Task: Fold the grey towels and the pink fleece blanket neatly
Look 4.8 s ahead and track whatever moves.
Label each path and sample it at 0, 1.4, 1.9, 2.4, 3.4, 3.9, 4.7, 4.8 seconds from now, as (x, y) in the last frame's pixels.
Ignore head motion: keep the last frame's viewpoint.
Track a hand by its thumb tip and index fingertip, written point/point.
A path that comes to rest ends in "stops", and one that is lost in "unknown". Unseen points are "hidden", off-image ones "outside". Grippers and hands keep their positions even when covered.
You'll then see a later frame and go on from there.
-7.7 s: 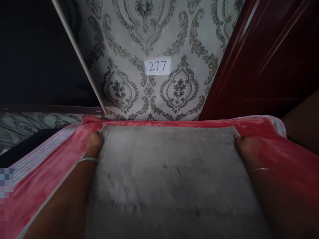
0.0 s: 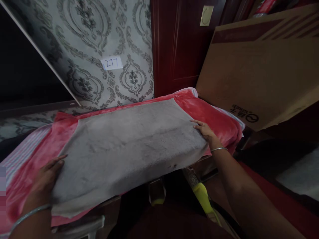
grey towel: (134, 147) (148, 146) (148, 144) (145, 145) (135, 147) (134, 147) (140, 146) (143, 146)
left hand: (62, 161)/(64, 157) (65, 168)/(69, 161) (59, 168)/(63, 166) (56, 166)/(60, 170) (92, 159)/(95, 157) (90, 159)/(92, 159) (88, 160)/(90, 159) (87, 162)/(89, 159)
right hand: (192, 127)/(189, 121) (194, 131)/(193, 129) unknown

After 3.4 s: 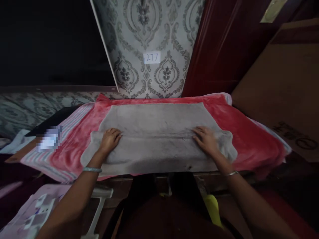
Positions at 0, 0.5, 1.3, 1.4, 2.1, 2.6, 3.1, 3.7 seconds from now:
grey towel: (157, 136) (156, 135) (161, 136) (164, 137) (162, 138) (160, 137) (165, 154) (171, 125)
left hand: (121, 135)/(123, 135) (120, 135)/(121, 135) (118, 135)/(119, 135) (117, 136)/(118, 135) (101, 138)/(103, 137) (97, 136)/(99, 135) (56, 137)/(59, 136) (81, 82)/(75, 83)
right hand: (194, 136)/(192, 131) (190, 135)/(186, 135) (218, 136)/(216, 136) (218, 137)/(216, 137) (217, 138)/(215, 138) (223, 136)/(220, 136) (272, 146)/(266, 146) (253, 87)/(253, 88)

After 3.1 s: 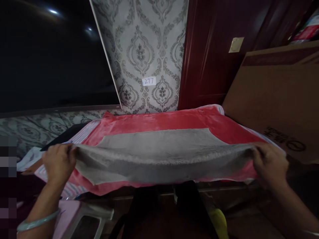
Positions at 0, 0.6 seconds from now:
grey towel: (159, 158) (165, 134)
left hand: (75, 146)/(75, 146) (95, 104)/(91, 105)
right hand: (251, 147)/(248, 148) (230, 100)/(231, 100)

